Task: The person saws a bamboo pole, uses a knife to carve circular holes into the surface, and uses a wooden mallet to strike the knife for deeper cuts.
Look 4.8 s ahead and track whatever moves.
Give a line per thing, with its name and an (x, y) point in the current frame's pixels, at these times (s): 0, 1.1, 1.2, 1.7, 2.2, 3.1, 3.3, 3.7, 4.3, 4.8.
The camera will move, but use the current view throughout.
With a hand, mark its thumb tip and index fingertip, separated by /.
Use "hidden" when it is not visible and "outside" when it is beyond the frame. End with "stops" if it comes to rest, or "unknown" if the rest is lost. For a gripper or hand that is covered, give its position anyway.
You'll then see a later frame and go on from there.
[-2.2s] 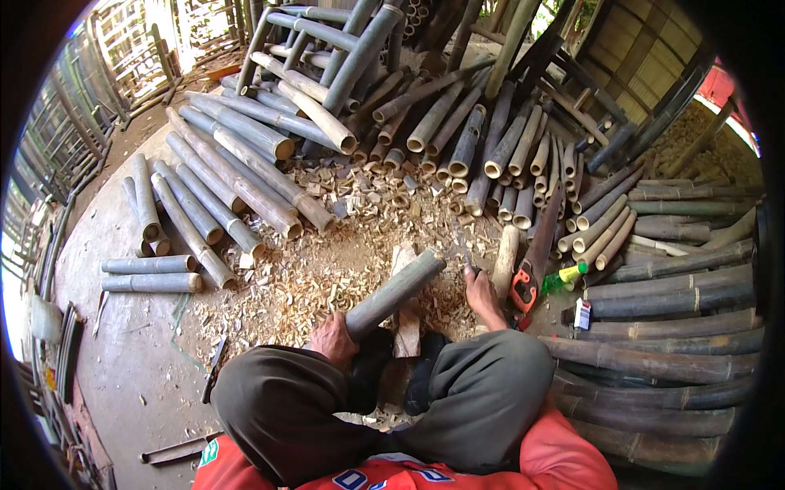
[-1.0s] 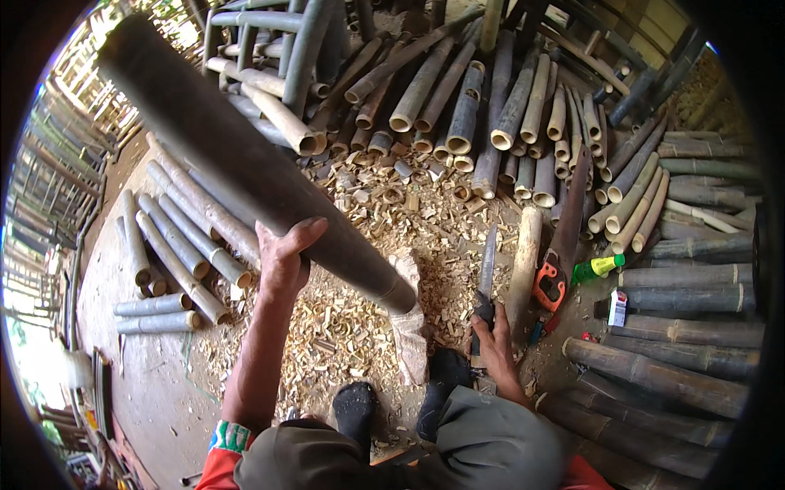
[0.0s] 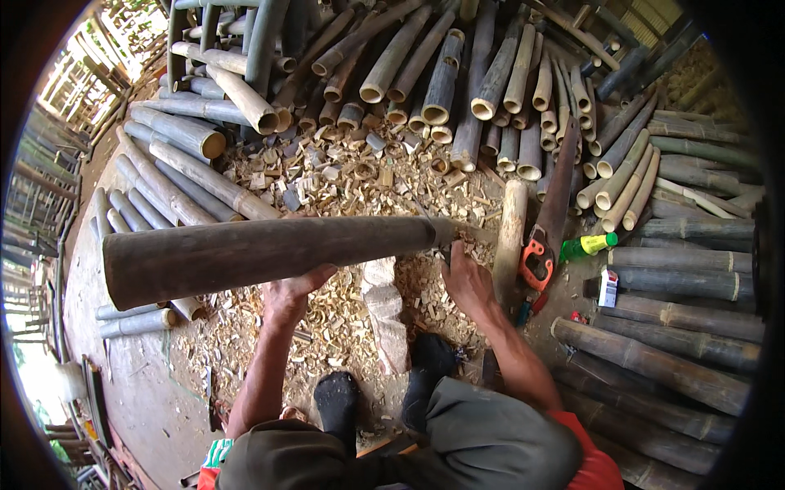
gray-green bamboo pole: (294, 249) (204, 266) (224, 265) (358, 302) (379, 311) (374, 312) (375, 315) (376, 305) stops
small carving knife with dark wrapped handle: (442, 245) (464, 260) (460, 266) stops
pale notched wooden block: (384, 306) (384, 306) (385, 297) (378, 260) (364, 264) (356, 252) (356, 251) (346, 256) stops
left hand: (328, 274)/(308, 231) (233, 281)/(211, 261) (265, 290)/(245, 270) (372, 326)/(350, 303) (371, 329)/(349, 312) (322, 282)/(299, 245) (324, 283)/(299, 246) (320, 343)/(313, 327) (272, 371)/(273, 360) (203, 353)/(205, 351)
right hand: (442, 267)/(456, 253) (426, 301)/(456, 276) (387, 331)/(423, 306) (425, 282)/(417, 234) (401, 300)/(419, 264) (377, 363)/(396, 338) (377, 363)/(393, 337) (419, 334)/(427, 314) (501, 346)/(509, 342) (510, 295)/(521, 288)

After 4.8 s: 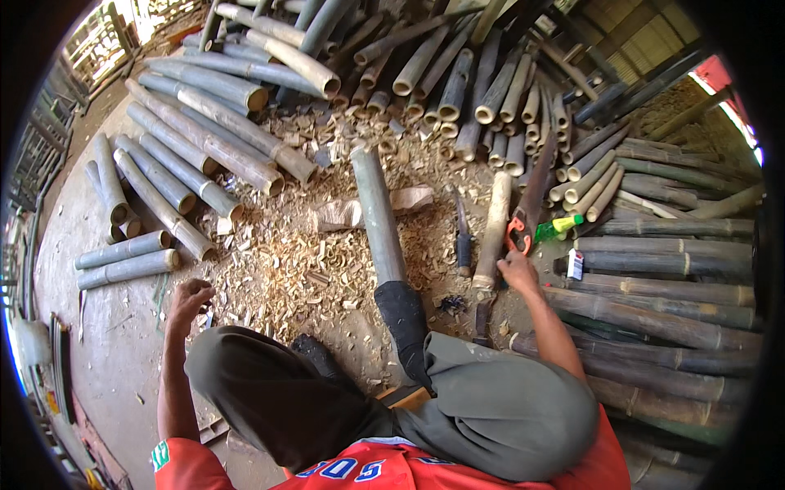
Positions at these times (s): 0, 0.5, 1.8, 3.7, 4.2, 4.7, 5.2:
worn tan bamboo mallet: (493, 229) (493, 229) (508, 231) (446, 174) (465, 120) (415, 196) (412, 194)
long dark-bladed machete: hidden (254, 449) (197, 158) (343, 200) stops
left hand: (212, 290)/(212, 290) (232, 421)/(226, 421) (181, 183)/(175, 184) (338, 205)/(314, 210) (336, 209)/(317, 214) (339, 210)/(317, 212) (344, 215)/(319, 219)
right hand: (498, 262)/(507, 259) (496, 245)/(504, 250) (504, 244)/(503, 243) (455, 214)/(456, 185) (463, 179)/(472, 143) (435, 238)/(437, 206) (432, 233)/(433, 202)

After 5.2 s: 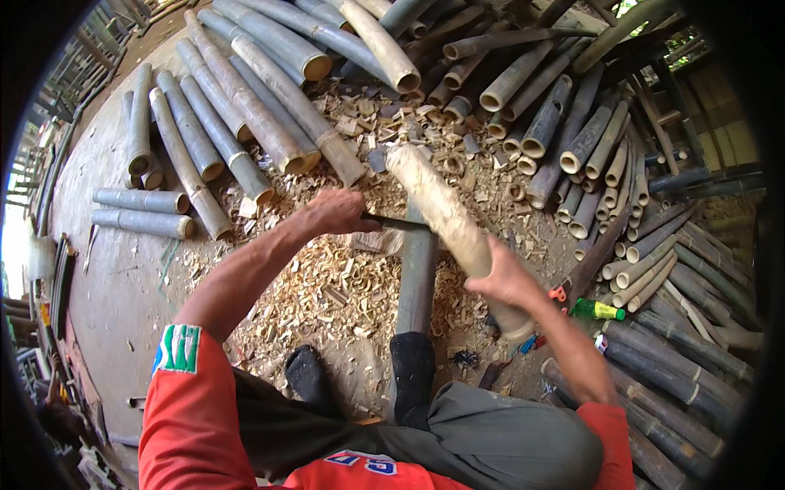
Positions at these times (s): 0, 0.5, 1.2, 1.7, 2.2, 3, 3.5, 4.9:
worn tan bamboo mallet: (460, 235) (466, 233) (524, 195) (524, 260) (496, 254) (489, 203) (481, 224) (458, 271)
long dark-bladed machete: (386, 222) (384, 224) (378, 219) (373, 275) (376, 271) (381, 259) (372, 273) (372, 263)
left hand: (379, 235)/(350, 230) (371, 233)/(345, 229) (359, 226)/(343, 223) (353, 274)/(343, 265) (348, 270)/(342, 264) (355, 258)/(345, 250) (352, 276)/(340, 267) (341, 254)/(336, 254)
right hand: (469, 292)/(481, 252) (486, 280)/(487, 238) (514, 261)/(526, 213) (515, 298)/(519, 278) (493, 305)/(507, 263) (487, 252)/(500, 205) (483, 281)/(500, 229) (491, 279)/(482, 251)

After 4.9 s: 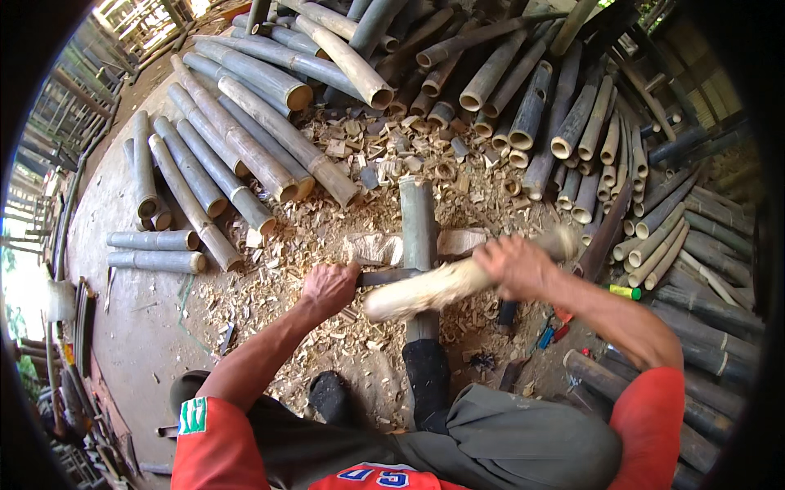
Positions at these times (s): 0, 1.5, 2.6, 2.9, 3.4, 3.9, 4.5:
worn tan bamboo mallet: (466, 276) (524, 221) (466, 248) (506, 140) (450, 213) (515, 210) (501, 233)
long dark-bladed machete: (383, 277) (388, 238) (393, 240) (390, 241) (391, 243) (389, 251) (385, 273)
left hand: (352, 271)/(347, 272) (381, 247)/(351, 251) (386, 251)/(358, 251) (380, 253)/(351, 254) (382, 254)/(355, 259) (380, 258)/(353, 260) (364, 282)/(351, 272)
right hand: (500, 280)/(487, 253) (516, 271)/(525, 233) (481, 280)/(487, 243) (474, 222)/(492, 182) (450, 268)/(464, 228) (514, 262)/(512, 221) (500, 281)/(505, 245)

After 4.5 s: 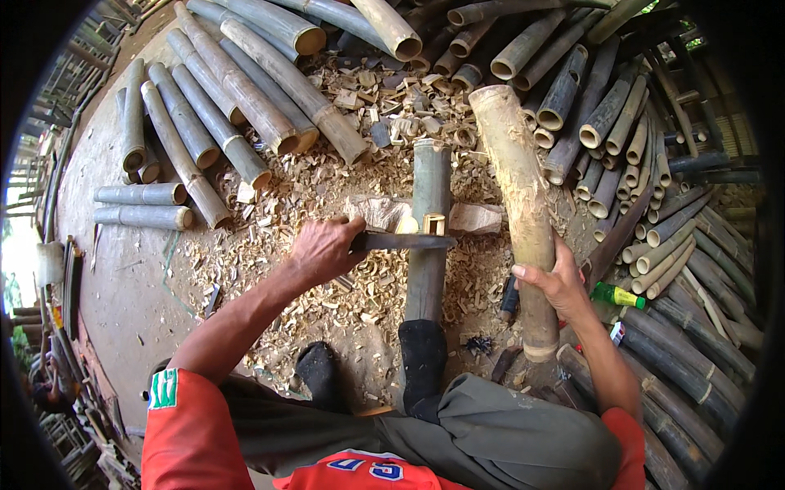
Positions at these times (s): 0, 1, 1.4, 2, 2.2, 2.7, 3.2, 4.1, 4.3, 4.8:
worn tan bamboo mallet: (525, 218) (467, 276) (468, 260) (465, 254) (470, 274) (481, 223) (519, 197) (485, 198) (477, 223) (472, 214)
long dark-bladed machete: (388, 241) (386, 249) (383, 247) (381, 241) (387, 240) (352, 223) (385, 202) (380, 207) (384, 209) (392, 209)
left hand: (364, 250)/(351, 237) (353, 245)/(345, 244) (349, 240)/(345, 236) (350, 238)/(342, 235) (352, 237)/(349, 232) (362, 238)/(361, 227) (374, 208)/(337, 210) (364, 216)/(334, 215) (366, 217)/(338, 216) (361, 235)/(332, 224)
right hand: (519, 272)/(524, 230) (501, 269)/(488, 240) (500, 272)/(485, 238) (499, 266)/(491, 231) (494, 255)/(484, 231) (511, 245)/(509, 200) (510, 255)/(522, 208) (478, 250)/(499, 198) (480, 259)/(488, 217) (480, 263)/(484, 203)

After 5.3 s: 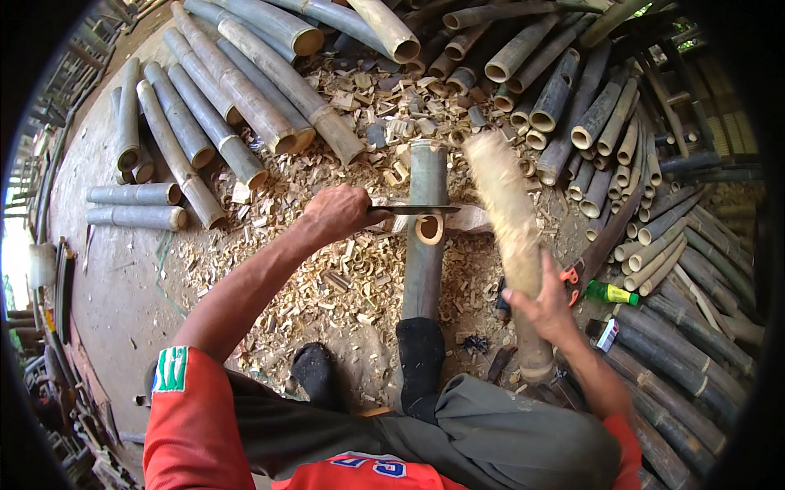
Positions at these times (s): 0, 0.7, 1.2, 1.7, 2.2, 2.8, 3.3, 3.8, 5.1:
worn tan bamboo mallet: (518, 251) (521, 268) (525, 273) (490, 244) (461, 274) (461, 248) (446, 323) (469, 274) (512, 188)
long dark-bladed machete: (395, 208) (396, 211) (393, 218) (371, 245) (373, 243) (374, 239) (388, 245) (387, 243) (400, 207)
left hand: (387, 219)/(354, 221) (382, 219)/(354, 220) (382, 227)/(346, 227) (338, 243)/(332, 241) (338, 240)/(330, 242) (337, 232)/(330, 237) (362, 243)/(352, 243) (352, 240)/(345, 242) (390, 227)/(374, 227)
right hand: (506, 293)/(526, 245) (510, 311)/(532, 264) (521, 310)/(536, 262) (493, 294)/(509, 243) (484, 272)/(466, 237) (476, 262)/(460, 234) (475, 337)/(452, 298) (502, 276)/(485, 241) (525, 248)/(539, 201)

